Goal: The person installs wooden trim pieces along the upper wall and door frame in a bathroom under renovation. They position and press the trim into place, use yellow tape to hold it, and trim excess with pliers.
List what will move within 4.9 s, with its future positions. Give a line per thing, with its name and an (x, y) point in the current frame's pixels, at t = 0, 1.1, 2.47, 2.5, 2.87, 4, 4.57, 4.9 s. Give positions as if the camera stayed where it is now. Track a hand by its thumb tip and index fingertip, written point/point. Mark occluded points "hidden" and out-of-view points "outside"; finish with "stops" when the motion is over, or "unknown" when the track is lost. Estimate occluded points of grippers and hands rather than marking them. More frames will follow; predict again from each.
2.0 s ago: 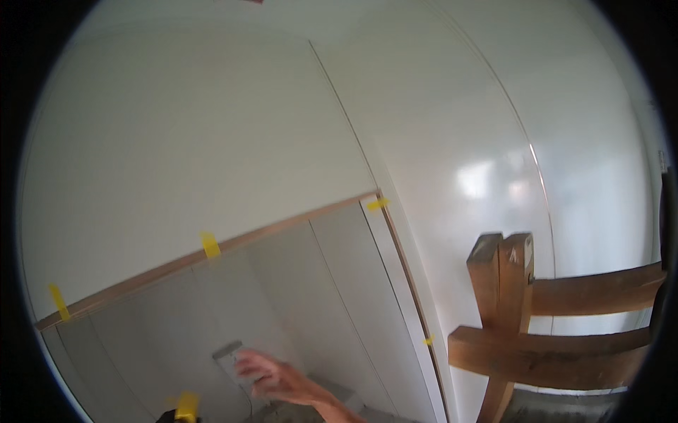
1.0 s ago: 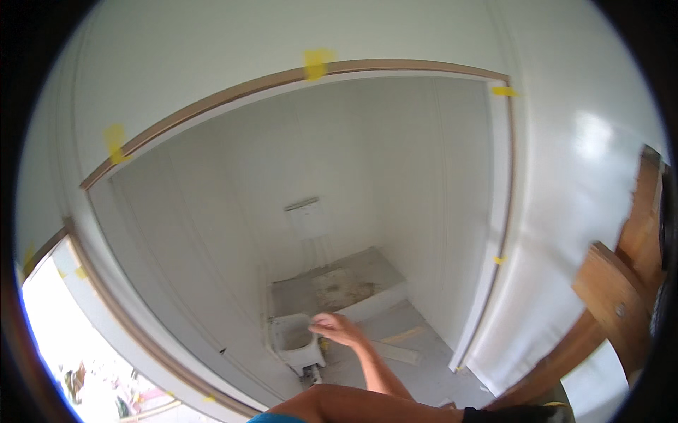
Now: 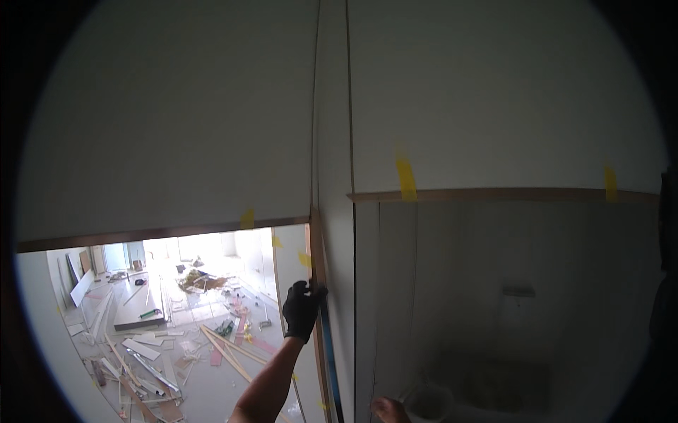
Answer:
long bronze trim strip: (324, 323) (353, 307) (357, 305) (357, 305) (357, 310) (355, 286) stops
left hand: (325, 291)/(304, 284) (360, 264)/(343, 234) (363, 261)/(352, 233) (362, 260)/(351, 233) (359, 257)/(352, 228) (376, 219)/(360, 188) (374, 221)/(359, 193) (379, 227)/(365, 200)
right hand: (366, 405)/(369, 404) (347, 370)/(357, 370) (357, 379)/(363, 369) (357, 379)/(363, 369) (355, 375)/(363, 363) (361, 365)/(370, 359) stops

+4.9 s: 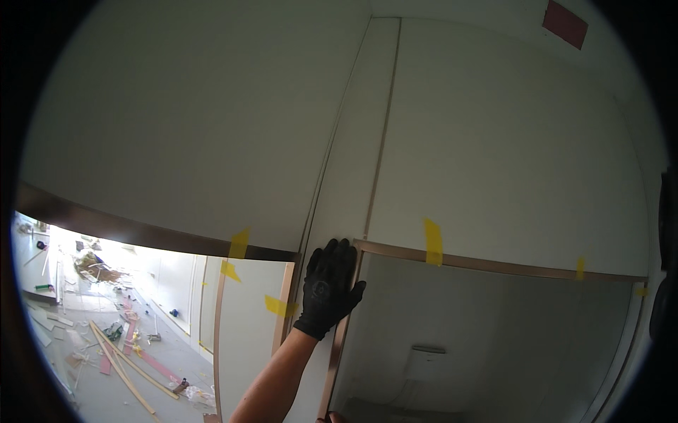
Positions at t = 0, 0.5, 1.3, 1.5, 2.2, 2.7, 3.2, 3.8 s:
long bronze trim strip: (337, 347) (340, 343) (326, 355) (318, 364) (310, 369) (305, 389) (319, 415) (295, 368)
left hand: (360, 282)/(354, 250) (362, 288)/(356, 258) (347, 289)/(345, 259) (339, 302)/(339, 271) (327, 300)/(326, 270) (322, 301)/(321, 271) (339, 274)/(340, 241) (315, 298)/(312, 266)
right hand: outside/(324, 421) outside/(329, 420) (306, 415)/(317, 415) (303, 415)/(313, 415) (296, 410)/(303, 410) outside outside outside

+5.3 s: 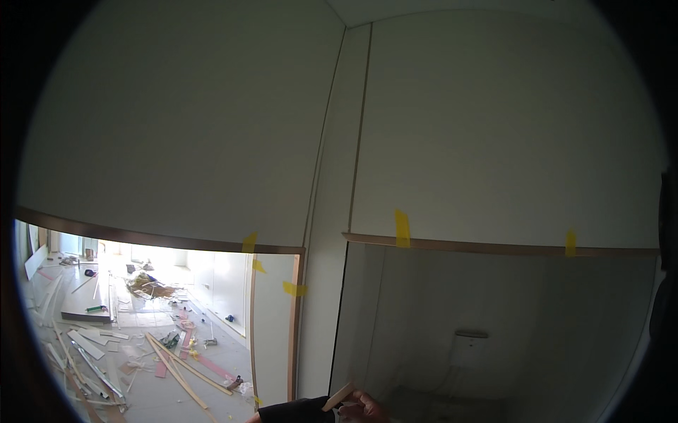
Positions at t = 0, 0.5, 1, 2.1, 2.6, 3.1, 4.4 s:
long bronze trim strip: (335, 400) (345, 416) outside outside outside outside (323, 340)
left hand: (327, 412)/(332, 412) outside outside outside outside outside (345, 284)/(339, 283)
right hand: (342, 409)/(340, 398) (350, 416)/(346, 416) outside (378, 420)/(379, 420) (378, 422)/(379, 421) (379, 415)/(379, 410) (309, 384)/(313, 375)

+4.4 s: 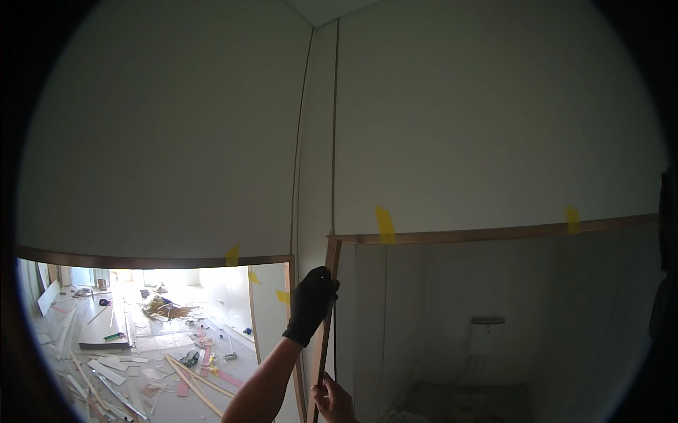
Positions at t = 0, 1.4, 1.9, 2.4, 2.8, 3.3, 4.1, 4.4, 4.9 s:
long bronze trim strip: (322, 341) (339, 342) (341, 340) (342, 337) (347, 341) (342, 366) (350, 341) (357, 340) (358, 340)
left hand: (336, 280)/(330, 280) (343, 282)/(334, 253) (351, 287)/(335, 256) (350, 291)/(337, 258) (353, 289)/(343, 258) (345, 261)/(334, 225) (352, 287)/(343, 257) stops
right hand: (313, 387)/(318, 377) (339, 382)/(346, 374) (339, 401)/(346, 392) (337, 397)/(348, 388) (339, 395)/(351, 389) (341, 417)/(352, 416) (343, 422)/(354, 420) outside/(359, 419) (350, 422)/(362, 420)

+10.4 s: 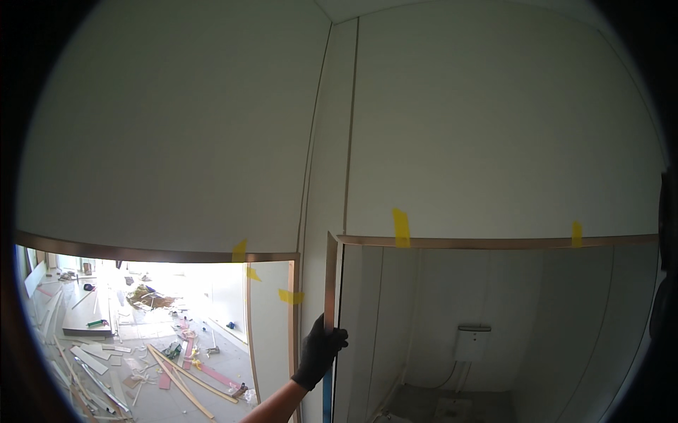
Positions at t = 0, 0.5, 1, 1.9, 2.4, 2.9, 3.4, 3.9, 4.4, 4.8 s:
long bronze trim strip: (329, 328) (299, 325) (293, 336) (293, 330) (293, 330) (293, 330) (293, 330) (293, 330) (293, 330) (291, 340)
left hand: (341, 333)/(334, 314) (308, 329)/(312, 326) (303, 332)/(301, 336) (301, 341)/(277, 320) (363, 350)/(371, 335) (376, 332)/(375, 332) (382, 334)/(381, 332) (380, 333)/(379, 333) (341, 334)/(323, 316) (298, 344)/(293, 342)

